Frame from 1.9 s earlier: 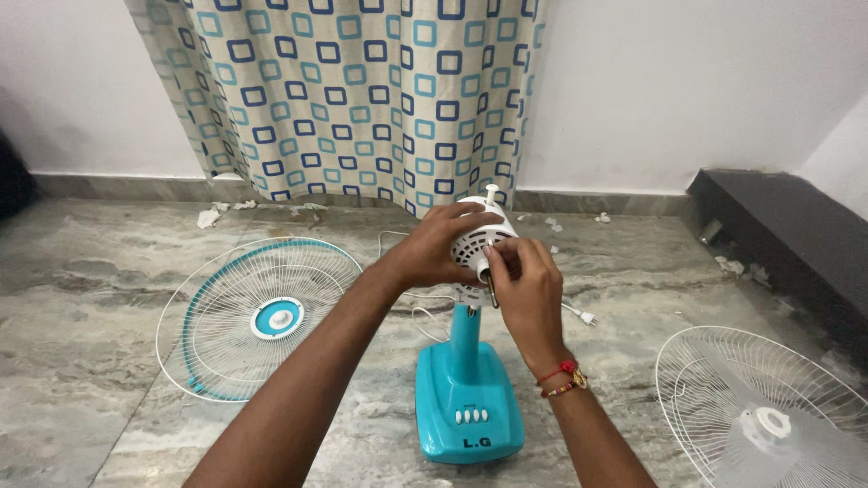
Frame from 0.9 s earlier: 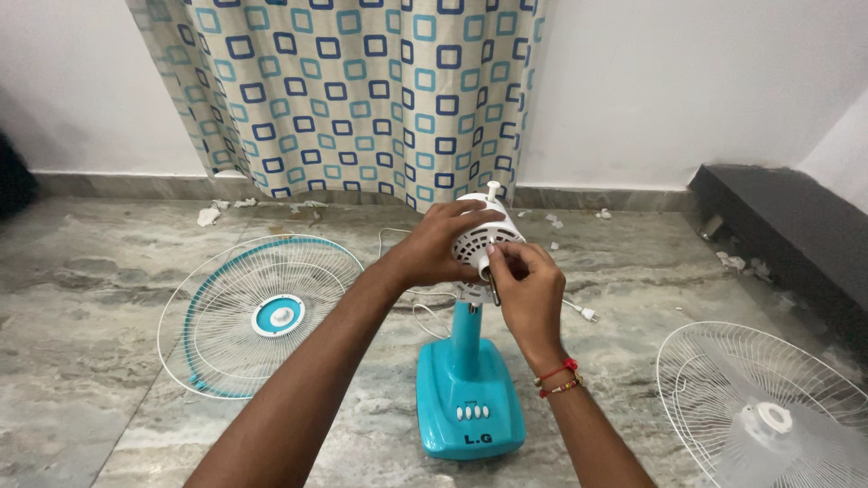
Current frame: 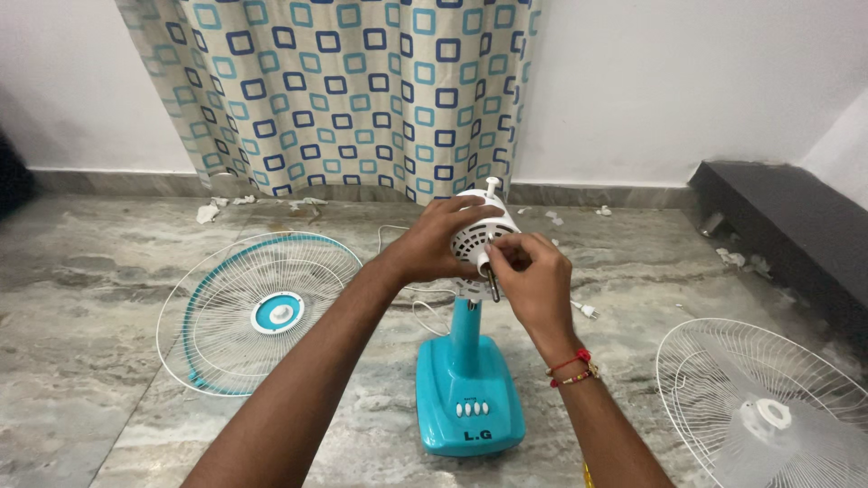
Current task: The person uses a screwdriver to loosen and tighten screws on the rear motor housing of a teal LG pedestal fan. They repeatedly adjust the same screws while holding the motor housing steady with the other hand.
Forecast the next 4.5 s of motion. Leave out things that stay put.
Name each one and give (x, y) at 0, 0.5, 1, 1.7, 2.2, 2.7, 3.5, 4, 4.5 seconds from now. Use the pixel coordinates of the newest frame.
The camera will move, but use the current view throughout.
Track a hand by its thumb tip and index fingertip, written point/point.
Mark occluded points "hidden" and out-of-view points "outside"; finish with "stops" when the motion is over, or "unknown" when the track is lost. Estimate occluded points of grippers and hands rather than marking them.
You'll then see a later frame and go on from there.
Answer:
small metal screw: (490, 240) (491, 240) (490, 243) (494, 240) (493, 243) (493, 243) (494, 243) (494, 246) (499, 260)
right hand: (490, 248)/(496, 244) (488, 248)/(497, 256) (486, 253)/(497, 257) (490, 247)/(497, 252) (487, 250)/(498, 253) (489, 262)/(498, 259) (490, 248)/(498, 248) (489, 250)/(497, 249) (499, 261)/(503, 261)

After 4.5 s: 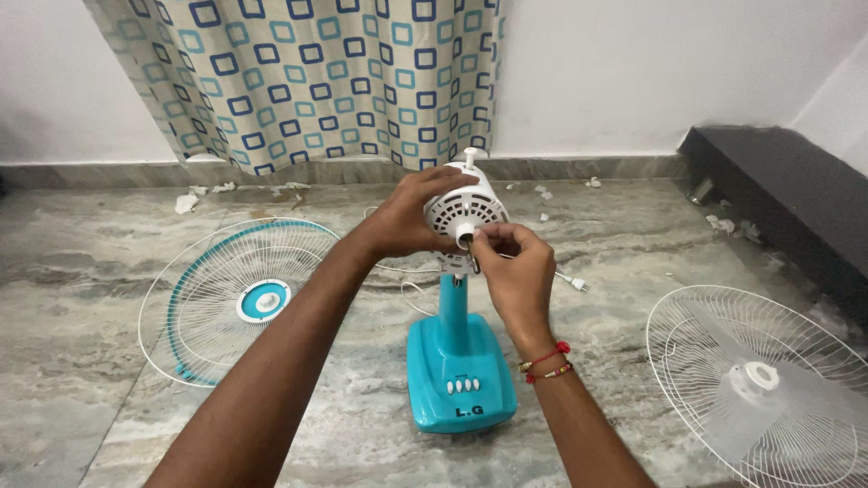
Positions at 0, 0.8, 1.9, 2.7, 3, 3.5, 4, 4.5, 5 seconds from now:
small metal screw: (476, 232) (494, 222) (473, 216) stops
right hand: (476, 233)/(481, 233) (495, 228)/(502, 223) (471, 223)/(479, 221) (471, 221)/(478, 221) (472, 220)/(476, 218) (472, 221)/(480, 222) (475, 220)/(484, 219) (474, 222)/(481, 223) (467, 224)/(485, 222)

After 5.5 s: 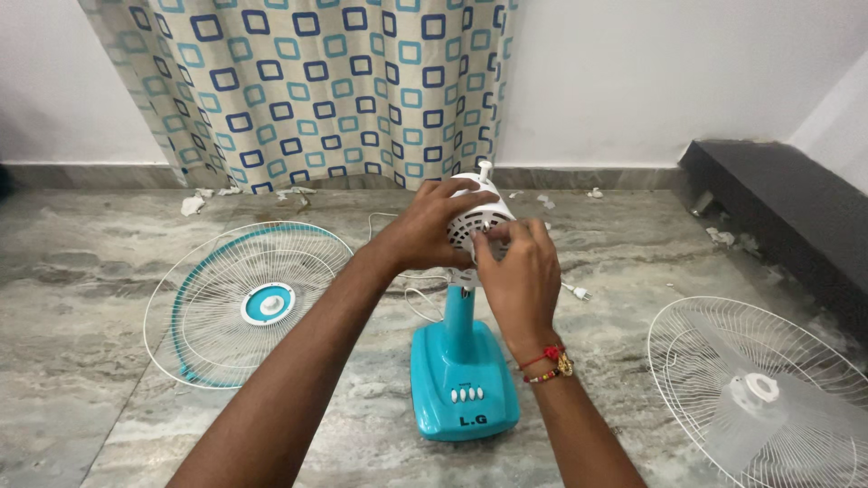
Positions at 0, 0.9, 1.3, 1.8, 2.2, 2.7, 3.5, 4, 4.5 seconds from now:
yellow-handled screwdriver: hidden (588, 464) (588, 464) (588, 464) (587, 464) (617, 399) (542, 247) (538, 252) (525, 251)
right hand: (478, 237)/(493, 240) (515, 251)/(521, 250) (595, 346)/(599, 341) (589, 445)/(601, 438) (577, 456)/(594, 443) (608, 387)/(612, 379) (525, 261)/(526, 245) (520, 266)/(520, 247) (515, 273)/(515, 251)

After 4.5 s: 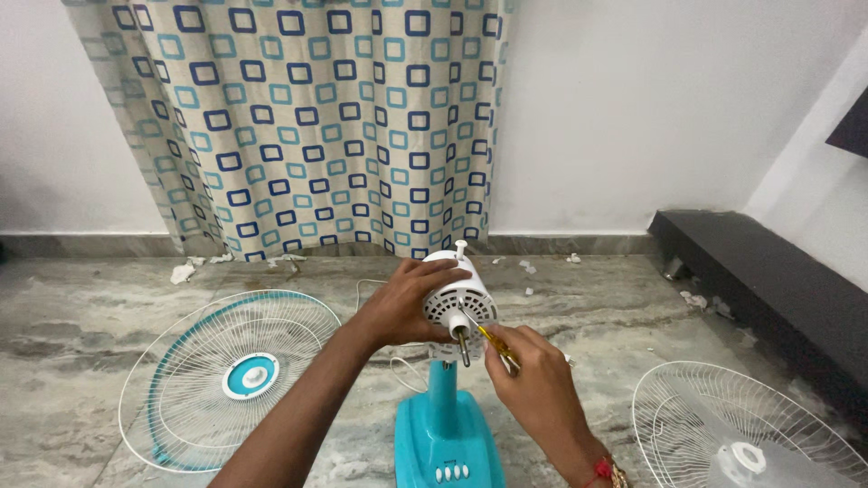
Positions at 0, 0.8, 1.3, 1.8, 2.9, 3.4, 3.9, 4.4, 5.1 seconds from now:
yellow-handled screwdriver: (492, 342) (484, 346) (464, 339) (478, 344) (465, 343) (469, 337) (466, 342) (463, 341) (477, 356)
right hand: (491, 351)/(491, 328) (483, 342)/(486, 329) (479, 347)/(481, 336) (488, 324)/(486, 327) (467, 336)/(480, 342) (470, 337)/(486, 334) (468, 338)/(484, 346) (473, 337)/(469, 357) (478, 345)/(489, 347)

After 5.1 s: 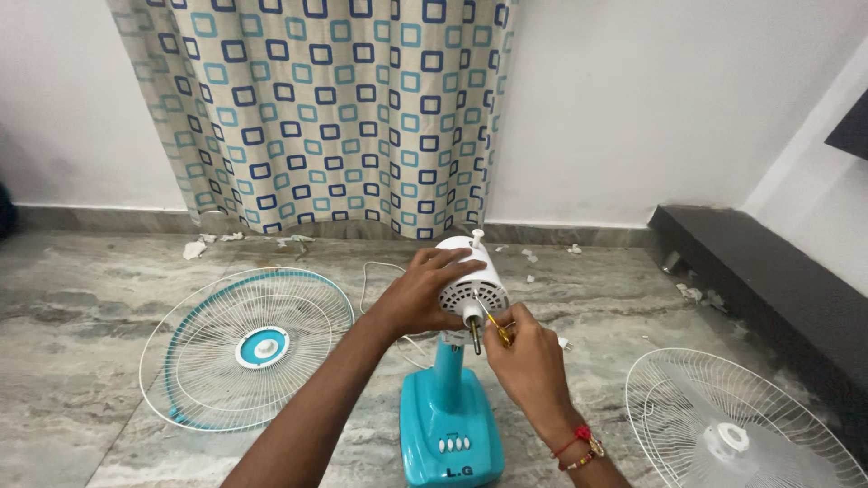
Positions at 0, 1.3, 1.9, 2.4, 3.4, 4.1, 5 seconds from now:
yellow-handled screwdriver: (498, 328) (498, 325) (506, 327) (485, 310) (503, 332) (489, 317) (507, 330)

